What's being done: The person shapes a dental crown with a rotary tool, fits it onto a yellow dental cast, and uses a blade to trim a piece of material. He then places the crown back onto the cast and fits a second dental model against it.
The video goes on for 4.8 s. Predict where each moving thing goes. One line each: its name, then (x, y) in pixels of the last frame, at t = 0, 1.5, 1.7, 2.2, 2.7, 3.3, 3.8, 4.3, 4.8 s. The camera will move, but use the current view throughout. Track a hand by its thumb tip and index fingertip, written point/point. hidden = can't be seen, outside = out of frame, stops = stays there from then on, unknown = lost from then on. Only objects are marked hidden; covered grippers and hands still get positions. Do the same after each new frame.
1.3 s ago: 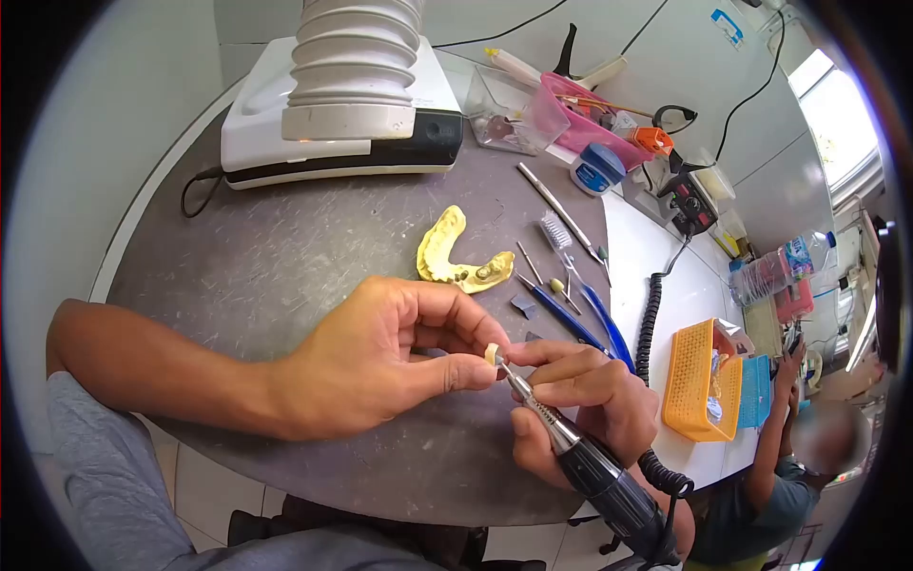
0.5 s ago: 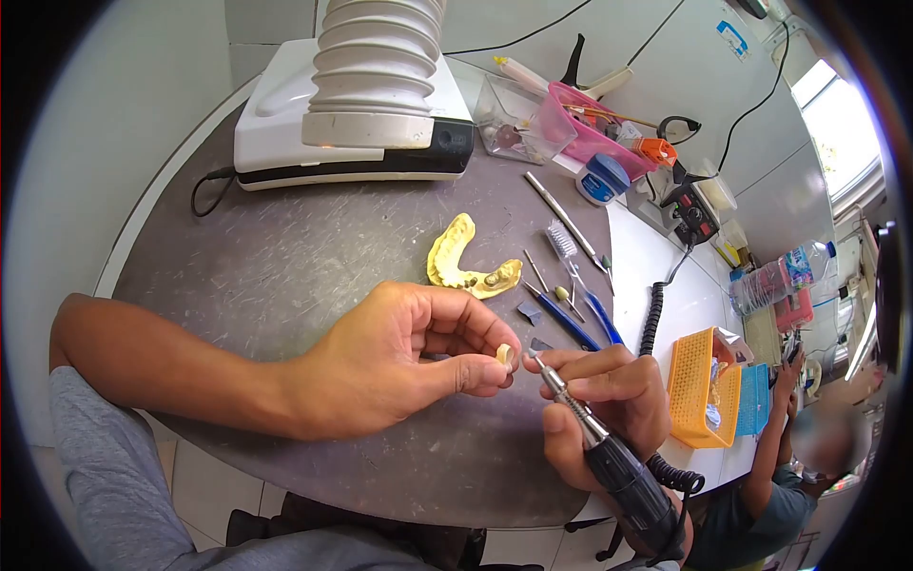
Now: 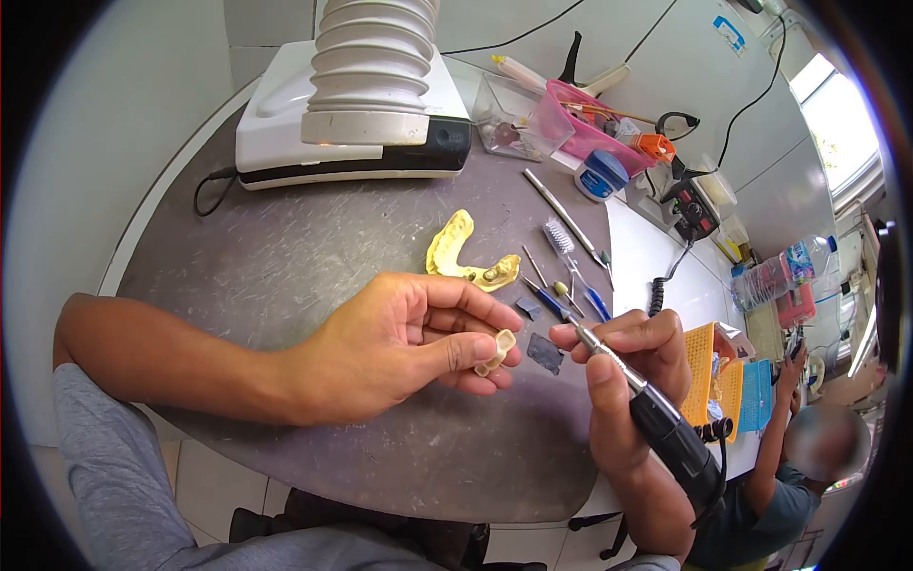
black and silver rotary tool: (653, 415) (617, 447) (612, 450) (622, 443) (624, 443) (618, 448) (642, 439) (629, 441) (602, 448)
left hand: (498, 344)/(519, 325) (505, 345)/(508, 337) (505, 350)/(507, 340) (507, 346)/(509, 337) (510, 353)/(512, 340) (507, 354)/(508, 341) (498, 337)/(513, 324) (501, 345)/(508, 329) (501, 352)/(503, 335)
right hand: (589, 361)/(614, 339) (523, 404)/(548, 384) (515, 411)/(537, 382) (529, 411)/(552, 383) (532, 404)/(553, 381) (527, 403)/(547, 383) (571, 393)/(592, 365) (554, 396)/(577, 370) (514, 406)/(541, 379)

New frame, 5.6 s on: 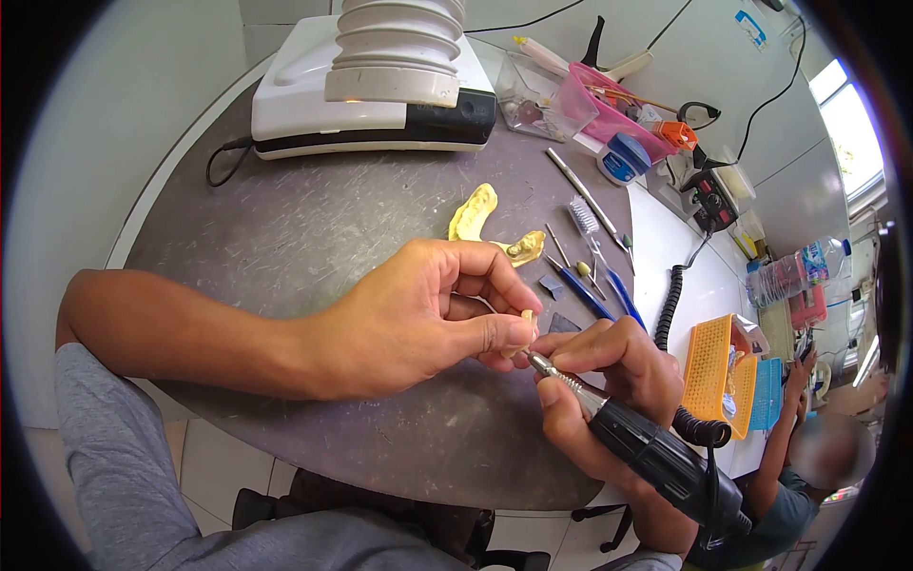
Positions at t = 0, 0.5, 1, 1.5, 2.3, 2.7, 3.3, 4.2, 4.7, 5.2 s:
black and silver rotary tool: (629, 435) (640, 435) (665, 425) (651, 436) (660, 412) (644, 445) (636, 436) (620, 438) stops
left hand: (534, 329)/(531, 317) (526, 325)/(535, 312) (520, 316)/(535, 303) (522, 317)/(536, 296) (496, 329)/(526, 292) (510, 326)/(533, 309) (513, 324)/(531, 299) (509, 357)/(535, 324) stops
right hand: (539, 389)/(566, 359) (551, 388)/(578, 361) (586, 378)/(612, 357) (568, 382)/(599, 360) (583, 357)/(611, 337) (556, 408)/(592, 369) (553, 393)/(583, 360) (533, 392)/(573, 364) stops

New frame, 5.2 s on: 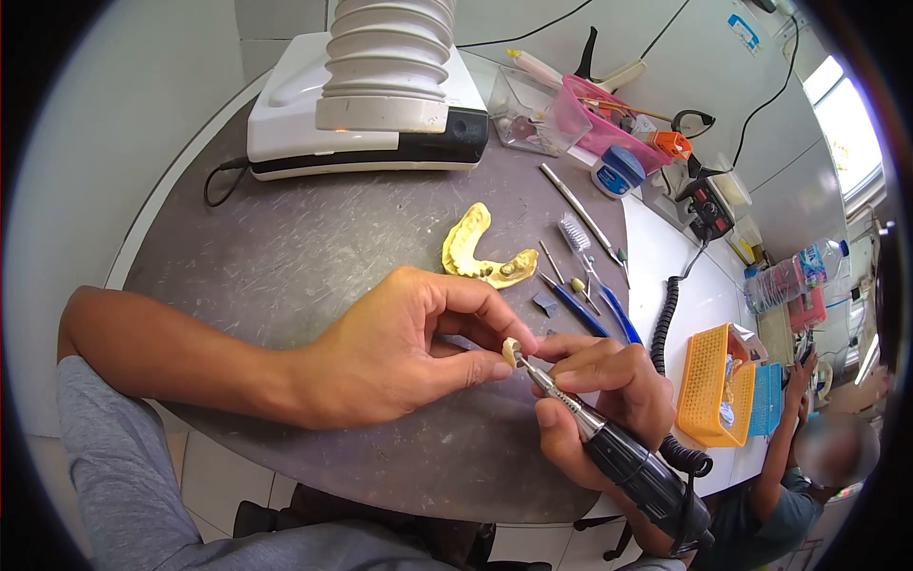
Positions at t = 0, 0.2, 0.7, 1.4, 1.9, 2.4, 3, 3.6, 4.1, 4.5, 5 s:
tooth-colored dental crown bridge: (511, 351) (510, 350) (510, 350) (510, 349) (509, 348) (506, 336) (505, 335) (512, 338) (523, 349) (535, 354) (545, 352)
black and silver rotary tool: (615, 453) (621, 457) (619, 455) (737, 347) (676, 262) (646, 257) (641, 263) (642, 264) (642, 272) stops
left hand: (503, 381)/(528, 348) (503, 377)/(527, 345) (503, 377)/(527, 345) (460, 368)/(502, 362) (510, 349)/(532, 331) (510, 331)/(529, 316) (513, 328)/(525, 318) (517, 344)/(524, 321) (514, 369)/(529, 339) (503, 332)/(547, 252) (452, 289)/(479, 186)
right hand: (530, 408)/(564, 381) (534, 412)/(573, 384) (531, 410)/(567, 383) (703, 286)/(691, 304) (665, 267)/(655, 261) (634, 283)/(650, 266) (633, 288)/(655, 277) (647, 275)/(670, 266) (550, 342)/(544, 340) (536, 376)/(537, 350) (551, 367)/(555, 351)

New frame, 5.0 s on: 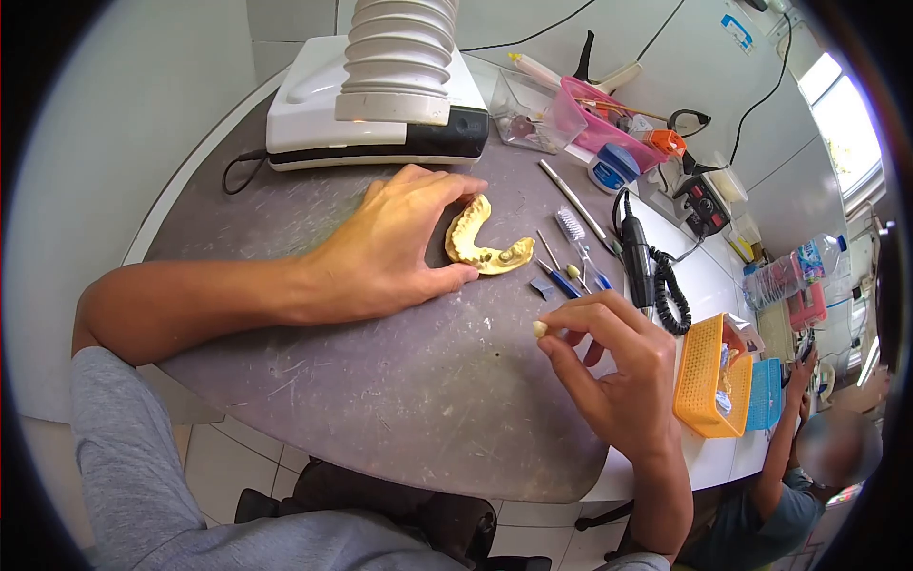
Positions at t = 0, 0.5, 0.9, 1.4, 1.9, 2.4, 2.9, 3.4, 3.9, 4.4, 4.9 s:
tooth-colored dental crown bridge: (541, 328) (569, 301) (562, 302) (548, 311) (545, 313) (539, 314) (539, 316) (536, 321) (537, 321) (534, 312) (530, 302)
yellow horseshoe-shaped dental cast: (469, 250) (491, 240) (518, 291) (517, 298) (515, 301) (515, 302) (515, 303) (512, 304) (513, 305) (517, 314) (519, 273)
left hand: (454, 272)/(479, 177) (492, 266)/(507, 194) (517, 290)/(532, 250) (518, 297)/(534, 256) (518, 301)/(532, 259) (517, 304)/(532, 261) (519, 308)/(533, 261) (516, 306)/(535, 261) (516, 310)/(535, 264) (518, 324)/(537, 273) (514, 275)/(536, 234)
right hand: (546, 342)/(549, 326) (560, 328)/(564, 310) (561, 313)/(563, 293) (544, 321)/(548, 298) (546, 321)/(546, 299) (541, 324)/(540, 303) (537, 325)/(537, 303) (530, 337)/(528, 326) (544, 320)/(541, 317) (525, 338)/(534, 326) (533, 335)/(561, 290)

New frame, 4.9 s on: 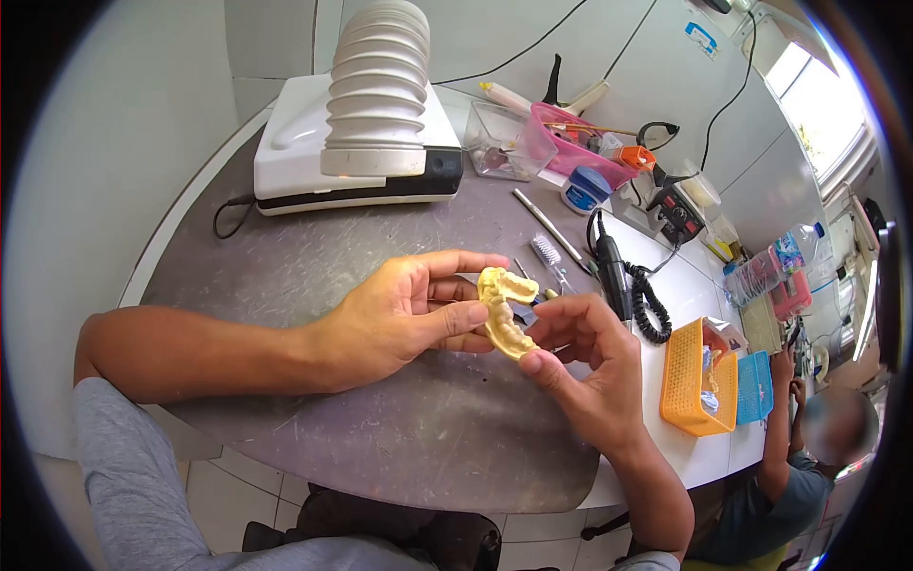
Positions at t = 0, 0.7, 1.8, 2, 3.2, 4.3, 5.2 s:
tooth-colored dental crown bridge: (511, 330) (484, 330) (480, 339) (472, 331) (486, 334) stops
yellow horseshoe-shaped dental cast: (498, 305) (517, 321) (522, 331) (515, 336) (502, 352) (502, 362) (502, 362)
left hand: (493, 307)/(512, 265) (490, 301)/(512, 315) (499, 318)/(512, 328) (495, 313)/(495, 320) (462, 352)/(481, 323) (453, 359)/(494, 336) (457, 356)/(492, 336)
right hand: (515, 360)/(539, 315) (534, 332)/(518, 303) (506, 416)/(527, 289) (522, 367)/(517, 299) (495, 399)/(507, 328) (494, 402)/(507, 338) (494, 412)/(511, 324)

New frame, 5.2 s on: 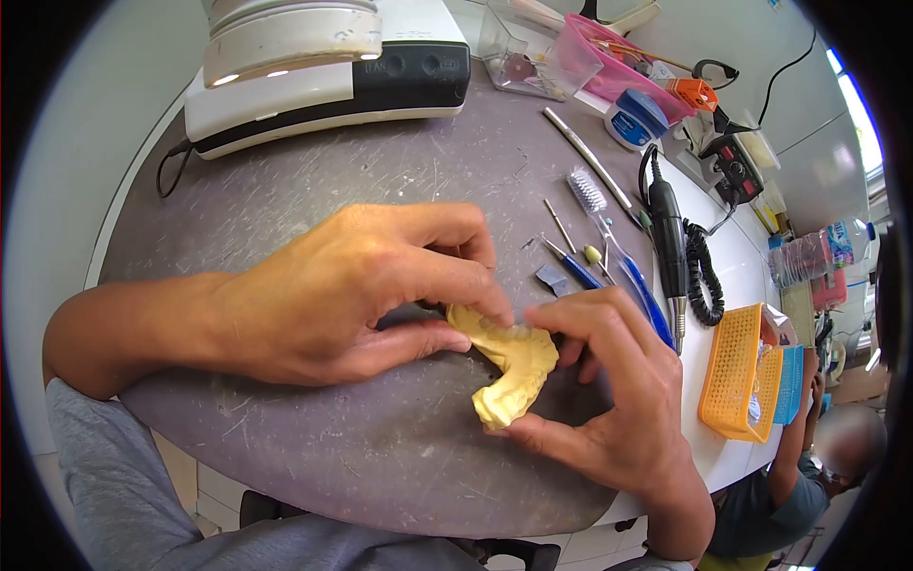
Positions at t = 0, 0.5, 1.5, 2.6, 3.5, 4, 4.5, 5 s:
tooth-colored dental crown bridge: (496, 324) (501, 322) (498, 333) (481, 337) (481, 335) (486, 337) (479, 334) (487, 335)
yellow horseshoe-shaped dental cast: (519, 360) (527, 356) (526, 367) (511, 378) (509, 377) (510, 380) (513, 373) (508, 366)
left hand: (452, 348)/(506, 324) (449, 347)/(522, 320) (454, 368)/(525, 319) (487, 356)/(496, 326) (480, 353)/(492, 323) (476, 353)/(483, 332) (478, 351)/(487, 325) (468, 366)/(483, 317)
right hand: (501, 421)/(536, 304) (493, 418)/(564, 270) (480, 432)/(565, 325) (464, 436)/(544, 349) (465, 438)/(545, 347) (463, 436)/(540, 347) (476, 435)/(541, 340) outside

